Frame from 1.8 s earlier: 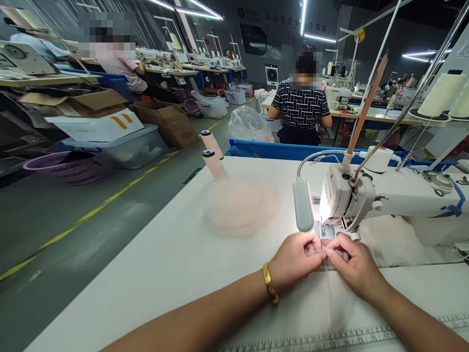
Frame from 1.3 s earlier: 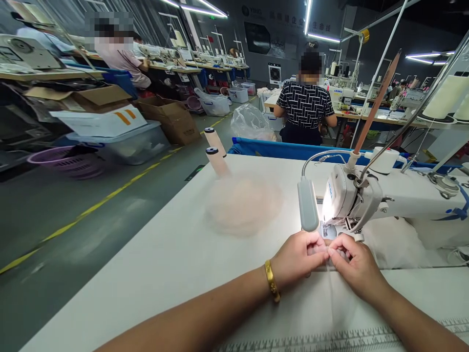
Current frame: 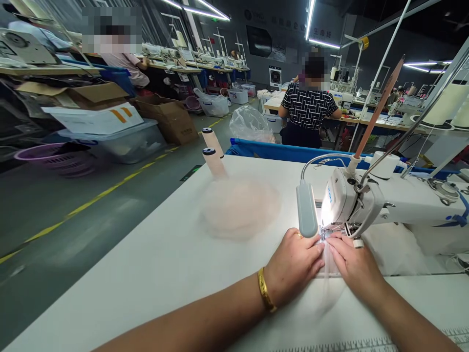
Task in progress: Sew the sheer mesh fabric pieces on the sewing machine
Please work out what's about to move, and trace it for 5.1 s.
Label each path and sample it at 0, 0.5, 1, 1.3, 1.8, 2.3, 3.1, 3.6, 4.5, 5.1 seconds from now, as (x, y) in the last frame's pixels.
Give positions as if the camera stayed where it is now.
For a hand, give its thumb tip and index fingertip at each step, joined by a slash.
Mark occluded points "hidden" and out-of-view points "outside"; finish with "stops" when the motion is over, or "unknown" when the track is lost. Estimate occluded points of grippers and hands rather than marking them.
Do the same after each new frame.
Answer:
sheer pale pink mesh piece: (327, 259) (324, 264) (328, 244) (328, 254) (326, 259) (325, 247) (325, 259) (326, 255) (323, 242) (317, 248)
left hand: (322, 259)/(322, 255) (308, 285)/(312, 282) (313, 253)/(315, 259) (323, 262)/(311, 272) (317, 264)/(318, 274) (319, 247)/(319, 257) (307, 265)/(309, 279) (310, 260)/(317, 269) (314, 242)/(312, 251) (319, 265)/(307, 254)
right hand: (337, 247)/(324, 243) (333, 283)/(333, 280) (340, 244)/(337, 254) (338, 256)/(339, 269) (336, 263)/(333, 268) (335, 249)/(327, 251) (345, 272)/(332, 276) (340, 261)/(325, 262) (341, 250)/(326, 238) (339, 262)/(322, 248)

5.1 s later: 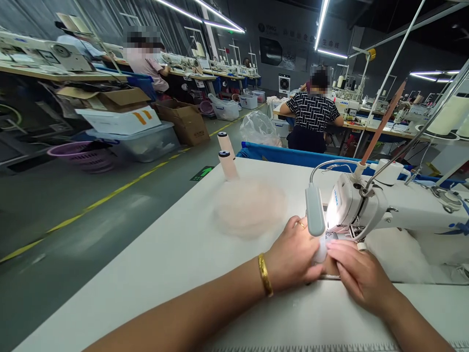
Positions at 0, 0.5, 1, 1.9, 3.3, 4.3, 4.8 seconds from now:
sheer pale pink mesh piece: (321, 249) (329, 259) (330, 257) (329, 250) (302, 255) (311, 262) (317, 255)
left hand: (323, 266)/(312, 255) (320, 273)/(314, 276) (321, 259)/(319, 265) (315, 262)/(318, 271) (299, 240)/(300, 243) (311, 253)/(310, 246) (324, 260)/(319, 261)
right hand: (343, 264)/(327, 250) (338, 268)/(331, 273) (340, 261)/(329, 260) (344, 265)/(330, 266) (301, 284)/(290, 268) (321, 277)/(327, 286) (324, 264)/(326, 259)

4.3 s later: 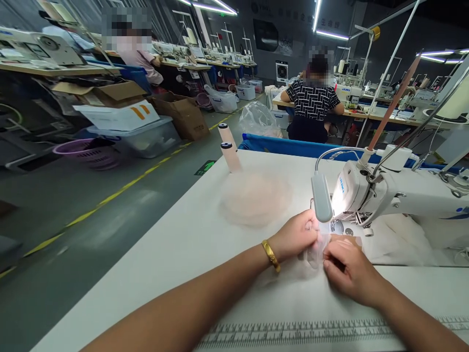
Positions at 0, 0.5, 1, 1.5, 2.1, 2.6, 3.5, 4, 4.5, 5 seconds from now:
sheer pale pink mesh piece: (317, 248) (322, 241) (325, 244) (324, 244) (329, 249) (332, 247) (329, 243) (334, 232) (334, 244) (334, 240)
left hand: (316, 240)/(315, 233) (329, 246)/(324, 247) (331, 247)/(325, 247) (333, 252)/(332, 241) (327, 240)/(326, 235) (327, 243)/(326, 253) (333, 282)/(322, 254) (322, 236)/(328, 238) (325, 252)/(323, 260) (321, 247)/(323, 252)
right hand: (327, 261)/(333, 270) (330, 249)/(331, 245) (336, 242)/(337, 252) (336, 244)/(336, 253) (337, 239)/(340, 248) (341, 241)/(333, 246) (341, 244)/(330, 244) (340, 233)/(337, 239) (344, 250)/(344, 265) (345, 244)/(339, 253)

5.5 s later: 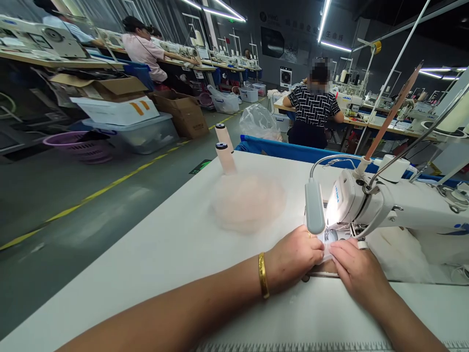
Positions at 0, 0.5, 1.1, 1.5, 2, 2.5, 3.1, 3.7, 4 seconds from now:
sheer pale pink mesh piece: (328, 249) (327, 242) (326, 240) (335, 254) (331, 254) (331, 253) (333, 246) (333, 243) (334, 241)
left hand: (317, 258)/(317, 266) (320, 242)/(316, 253) (319, 244)/(319, 238) (318, 276)/(305, 263) (324, 284)/(315, 268) (323, 279)/(317, 269) (322, 263)/(321, 263) (327, 248)/(323, 249) (319, 246)/(318, 255)
right hand: (340, 255)/(329, 260) (338, 247)/(327, 243) (348, 241)/(336, 235) (364, 245)/(351, 244) (348, 260)/(334, 262) (345, 259)/(331, 263) (349, 255)/(334, 247) (337, 249)/(332, 256) (339, 253)/(330, 259)

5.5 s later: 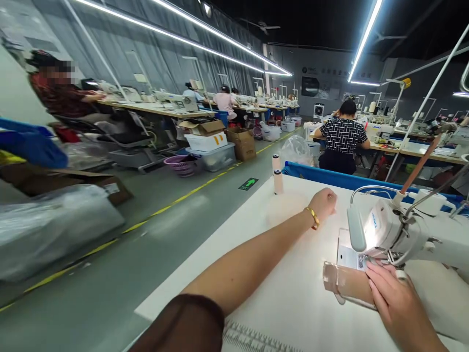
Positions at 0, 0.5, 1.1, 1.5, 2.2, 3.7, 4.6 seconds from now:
sheer pale pink mesh piece: hidden hidden (359, 275) (369, 281) (355, 289) (366, 304) (362, 303)
right hand: (373, 283)/(363, 269) (374, 296)/(355, 284) (394, 311)/(383, 295) outside/(376, 343) (369, 315)/(363, 326) (367, 278)/(368, 289) (365, 273)/(365, 277)

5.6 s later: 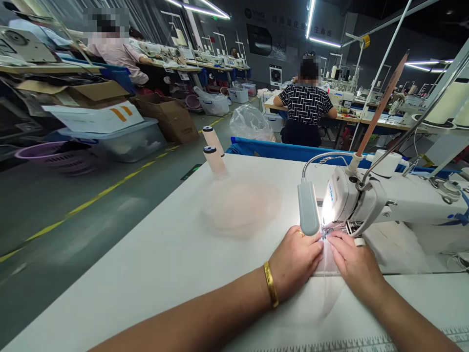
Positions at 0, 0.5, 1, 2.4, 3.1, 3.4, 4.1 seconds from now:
sheer pale pink mesh piece: (328, 266) (326, 260) (332, 243) (327, 251) (326, 255) (327, 249) (326, 244)
left hand: (319, 252)/(321, 255) (309, 270)/(315, 274) (320, 250)/(317, 257) (321, 248)/(322, 255) (318, 268)/(320, 277) (313, 258)/(316, 267) (312, 248)/(310, 259)
right hand: (338, 246)/(326, 239) (336, 269)/(332, 274) (348, 244)/(340, 249) (328, 263)/(325, 251) (340, 269)/(329, 276) (342, 261)/(330, 265) (344, 256)/(327, 254)

